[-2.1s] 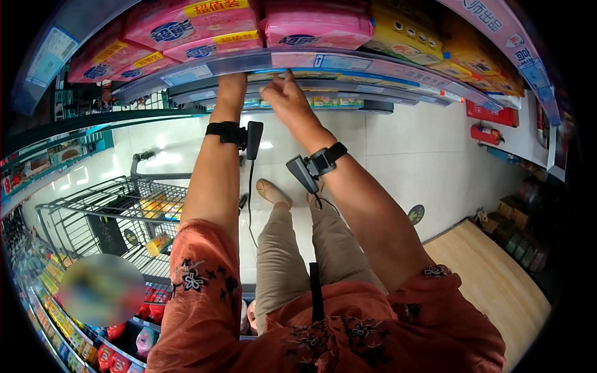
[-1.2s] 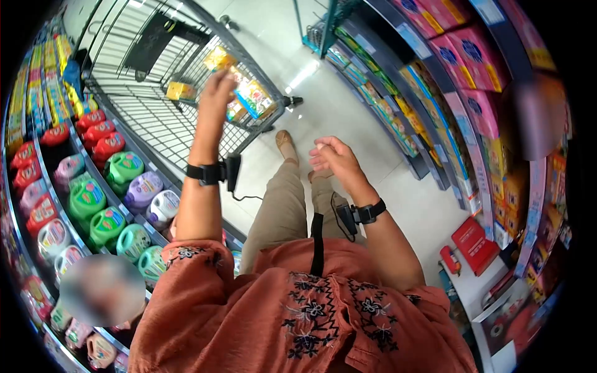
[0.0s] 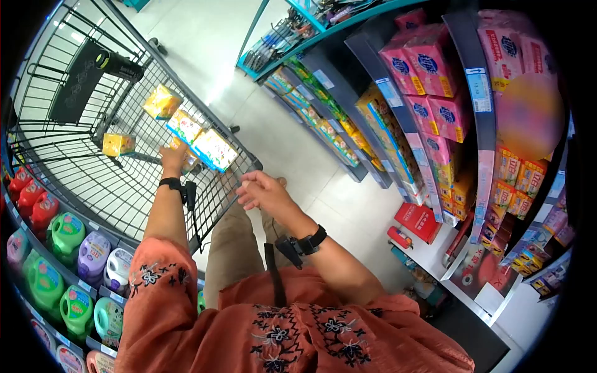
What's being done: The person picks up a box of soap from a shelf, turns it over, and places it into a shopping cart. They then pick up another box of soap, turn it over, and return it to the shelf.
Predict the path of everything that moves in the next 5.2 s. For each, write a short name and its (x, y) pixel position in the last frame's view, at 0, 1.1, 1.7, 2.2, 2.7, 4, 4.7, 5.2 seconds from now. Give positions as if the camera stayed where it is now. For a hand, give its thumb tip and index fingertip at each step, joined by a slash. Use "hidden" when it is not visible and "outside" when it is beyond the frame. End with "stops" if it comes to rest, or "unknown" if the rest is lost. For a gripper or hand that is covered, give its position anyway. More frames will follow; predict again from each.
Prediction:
orange soap pack with green and blue stripes: (184, 155) (300, 289) (405, 299) (412, 304) (422, 309) (390, 309) (381, 293) (381, 284)
left hand: (187, 143)/(163, 148) (261, 273)/(246, 216) (390, 315)/(367, 268) (388, 309)/(375, 266) (393, 309)/(390, 277) (375, 303)/(370, 272) (371, 283)/(362, 252) (372, 277)/(361, 247)
right hand: (246, 183)/(240, 180) (332, 262)/(312, 234) (422, 276)/(405, 254) (433, 279)/(415, 255) (422, 303)/(415, 262) (410, 282)/(383, 262) (407, 262)/(375, 251) (403, 253)/(370, 246)

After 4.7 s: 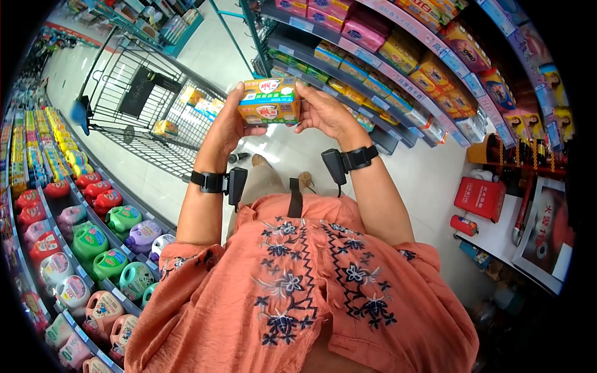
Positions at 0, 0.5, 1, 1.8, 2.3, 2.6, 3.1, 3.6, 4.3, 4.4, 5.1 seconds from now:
orange soap pack with green and blue stripes: (269, 102) (275, 103) (281, 86) (272, 62) (274, 61) (256, 70) (260, 79) (267, 67) (288, 64) (286, 64) (274, 66)
left hand: (241, 84)/(261, 90) (248, 84)/(265, 91) (256, 65)/(273, 79) (246, 41)/(269, 57) (233, 46)/(272, 50) (211, 54)/(251, 45) (204, 81)/(237, 48) (220, 48)/(245, 38) (245, 52)/(264, 45) (245, 53)/(262, 48) (235, 50)/(258, 62)
right hand: (301, 80)/(286, 97) (306, 84)/(291, 102) (309, 71)/(295, 88) (303, 48)/(297, 68) (321, 48)/(310, 66) (306, 61)/(295, 65) (286, 102)/(296, 46) (296, 81)/(297, 52) (338, 46)/(308, 58) (336, 46)/(303, 59) (319, 54)/(300, 64)

